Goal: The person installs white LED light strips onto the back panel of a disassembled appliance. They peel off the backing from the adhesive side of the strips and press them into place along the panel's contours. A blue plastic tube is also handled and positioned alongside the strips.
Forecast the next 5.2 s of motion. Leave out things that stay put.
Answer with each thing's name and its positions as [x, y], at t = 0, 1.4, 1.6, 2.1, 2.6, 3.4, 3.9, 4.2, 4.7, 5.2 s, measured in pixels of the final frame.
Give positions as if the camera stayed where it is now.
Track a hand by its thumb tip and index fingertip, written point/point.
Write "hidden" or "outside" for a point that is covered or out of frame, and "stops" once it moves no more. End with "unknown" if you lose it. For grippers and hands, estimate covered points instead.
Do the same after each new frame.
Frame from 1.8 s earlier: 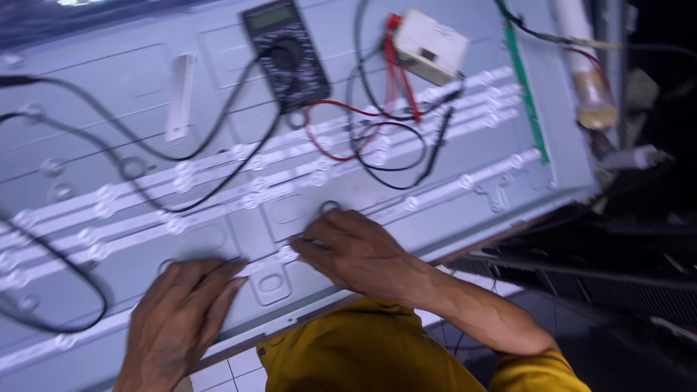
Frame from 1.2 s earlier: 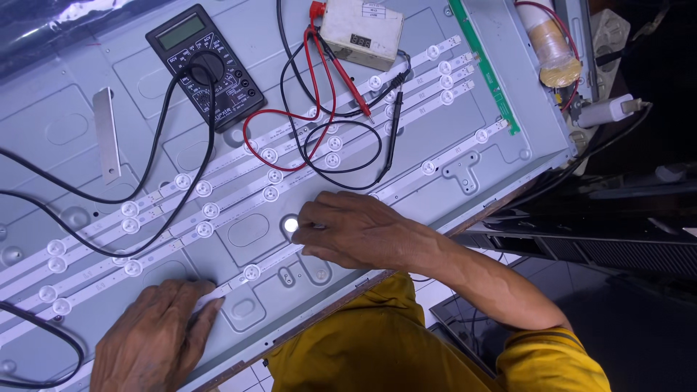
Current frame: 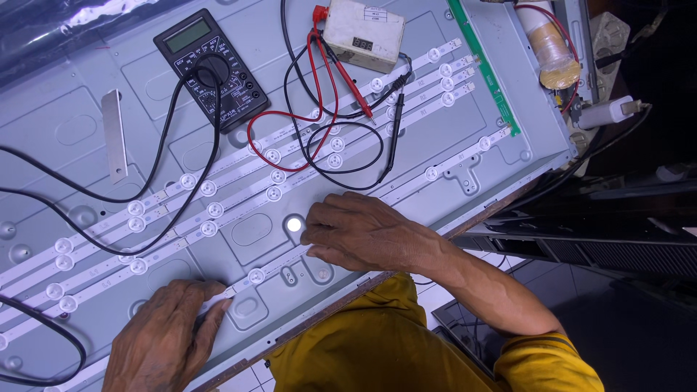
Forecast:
white LED strip: [344, 226] [342, 219] [362, 207] [371, 208] [368, 216] [358, 211] [350, 212] [339, 217] [329, 213] [324, 208]
white LED strip with blue backing: [82, 378] [38, 381] outside [69, 373] [72, 364] [57, 368] [49, 372] stops
blue adhesive backing film: hidden hidden [386, 196] [371, 208] [368, 216] [358, 211] [350, 212] [339, 217] [329, 213] [324, 208]
left hand: [223, 305]/[217, 292] [207, 301]/[220, 284] [213, 295]/[222, 277] [228, 297]/[235, 275] [229, 297]/[235, 279] [223, 297]/[223, 270] [207, 287]/[214, 261] [210, 289]/[214, 261] [209, 291]/[215, 264] [205, 294]/[211, 267]
right hand: [309, 250]/[303, 238] [306, 247]/[304, 242] [299, 246]/[294, 238] [273, 269]/[263, 259] [273, 275]/[257, 263] [261, 264]/[245, 254] [214, 287]/[196, 271] [202, 288]/[200, 275] [203, 285]/[207, 280] [201, 288]/[198, 284]

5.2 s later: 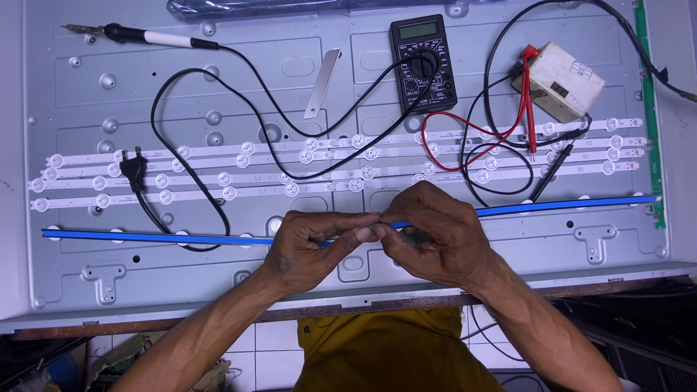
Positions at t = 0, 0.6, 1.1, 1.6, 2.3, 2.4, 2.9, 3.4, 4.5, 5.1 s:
white LED strip: [514, 208] [515, 206] [515, 207] [516, 209] [520, 212] [517, 212] [446, 213] [411, 219] [368, 202] [320, 187]
blue adhesive backing film: [514, 208] [515, 206] [514, 207] [515, 209] [517, 211] [514, 210] [457, 213] [411, 218] [474, 206] [498, 196]
left hand: [360, 235]/[373, 216] [364, 235]/[377, 218] [364, 236]/[377, 219] [360, 233]/[371, 219] [361, 237]/[372, 223] [361, 235]/[371, 221] [284, 194]/[290, 186] [244, 228]/[263, 139] [340, 213]/[356, 195] [258, 199]/[268, 180]
right hand: [377, 226]/[375, 222] [383, 225]/[378, 225] [383, 227]/[377, 221] [380, 233]/[380, 226] [389, 226]/[389, 225] [405, 218]/[405, 216] [485, 196]/[487, 185] [423, 227]/[415, 207] [536, 210]/[501, 229] [517, 213]/[540, 202]

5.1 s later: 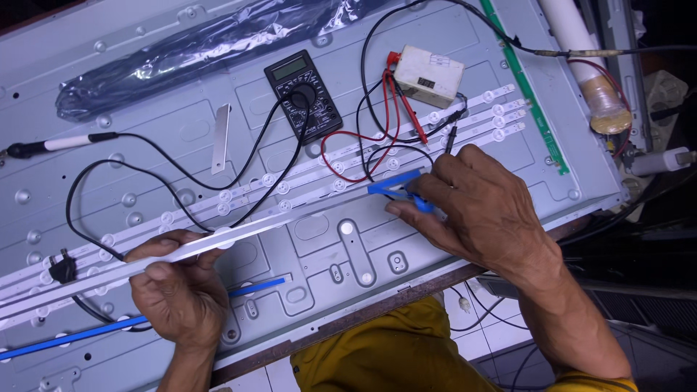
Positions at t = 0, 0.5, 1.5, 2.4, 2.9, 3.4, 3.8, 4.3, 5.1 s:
white LED strip: [223, 237] [205, 233] [200, 233] [325, 268] [370, 229] [415, 223] [424, 226] [426, 226] [432, 225]
blue adhesive backing film: [403, 192] [602, 146] [352, 160] stops
left hand: [155, 269]/[170, 247] [146, 259]/[158, 242] [139, 276]/[143, 248] [300, 298]/[264, 243] [310, 275]/[312, 233] [371, 243]/[396, 217] [406, 241]/[409, 219] [387, 246]/[409, 221] [396, 244]/[415, 218]
right hand: [393, 209]/[412, 193] [581, 134]/[592, 161] [341, 253]/[322, 198] [360, 264]/[342, 241] [394, 236]/[382, 207] [428, 232]/[418, 207] [438, 236]/[427, 211] stops

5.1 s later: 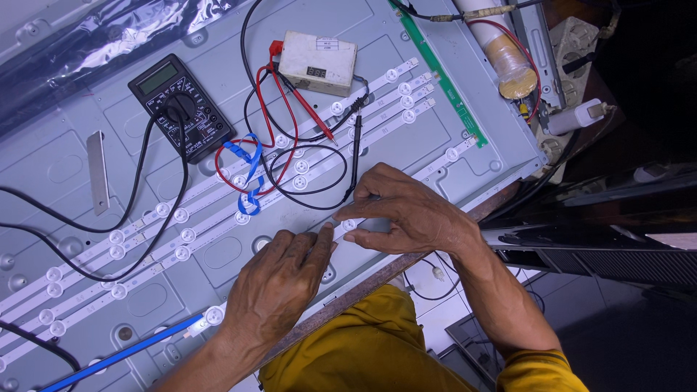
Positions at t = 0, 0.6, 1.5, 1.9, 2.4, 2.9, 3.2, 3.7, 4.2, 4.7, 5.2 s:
white LED strip: [343, 229] [346, 228] [346, 231] [346, 229] [351, 227] [358, 218] stops
left hand: [314, 253]/[327, 223] [306, 256]/[330, 223] [310, 252]/[332, 224] [310, 251]/[334, 222] [306, 250]/[333, 220] [251, 301]/[242, 275] [253, 298]/[247, 276] [211, 317]/[205, 287] [203, 316]/[207, 293] [204, 308]/[207, 300] [208, 309]/[212, 305]
right hand: [350, 240]/[335, 218] [348, 238]/[337, 220] [346, 236]/[339, 222] [349, 232]/[340, 218] [346, 235]/[331, 218] [346, 232]/[336, 217] [298, 281]/[281, 249] [269, 278]/[257, 263] [266, 278]/[256, 265] [268, 276]/[255, 264] [271, 274]/[252, 266]

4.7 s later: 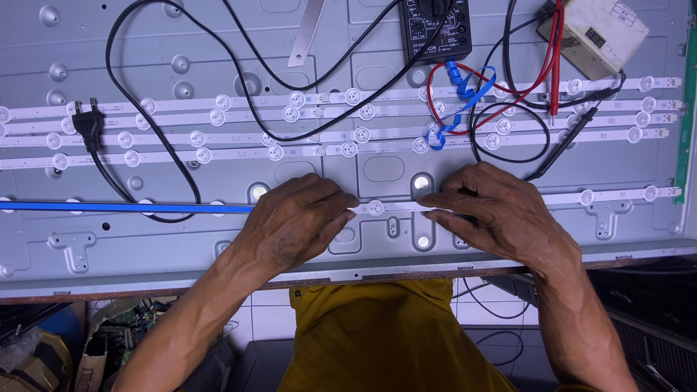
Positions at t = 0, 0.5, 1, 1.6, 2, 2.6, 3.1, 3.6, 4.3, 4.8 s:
left hand: [349, 211]/[349, 204] [348, 214]/[351, 212] [347, 212]/[360, 211] [345, 211]/[355, 213] [356, 233]/[342, 233] [360, 248]/[349, 215] [393, 249]/[394, 226] [445, 260]/[444, 213] [496, 258]/[504, 204] [538, 238]/[559, 213]
right hand: [430, 216]/[423, 197] [435, 215]/[421, 198] [432, 214]/[421, 200] [434, 213]/[419, 202] [435, 220]/[417, 202] [395, 228]/[373, 212] [418, 235]/[406, 221] [473, 251]/[480, 206] [506, 249]/[544, 199] [547, 240]/[600, 190]

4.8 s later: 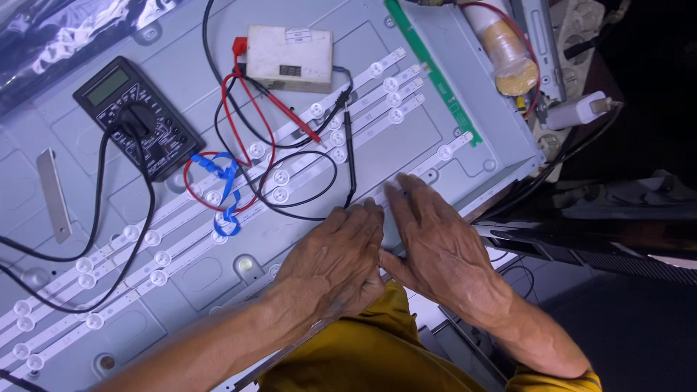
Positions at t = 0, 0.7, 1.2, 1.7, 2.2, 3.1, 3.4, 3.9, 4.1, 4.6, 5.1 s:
left hand: [363, 256]/[378, 218] [399, 261]/[409, 195] [416, 269]/[417, 187] [423, 260]/[438, 167] [433, 245]/[446, 164] [414, 241]/[435, 169] [410, 233]/[435, 170] [430, 269]/[419, 181] [404, 301]/[385, 203] [336, 362]/[301, 263] [306, 386]/[256, 295]
right hand: [380, 248]/[390, 185] [380, 240]/[425, 164] [396, 223]/[431, 162] [396, 233]/[448, 164] [406, 223]/[455, 148] [396, 216]/[449, 143] [404, 217]/[445, 144] [399, 233]/[424, 153] [363, 265]/[387, 180] [339, 274]/[368, 198] [299, 332]/[304, 244]

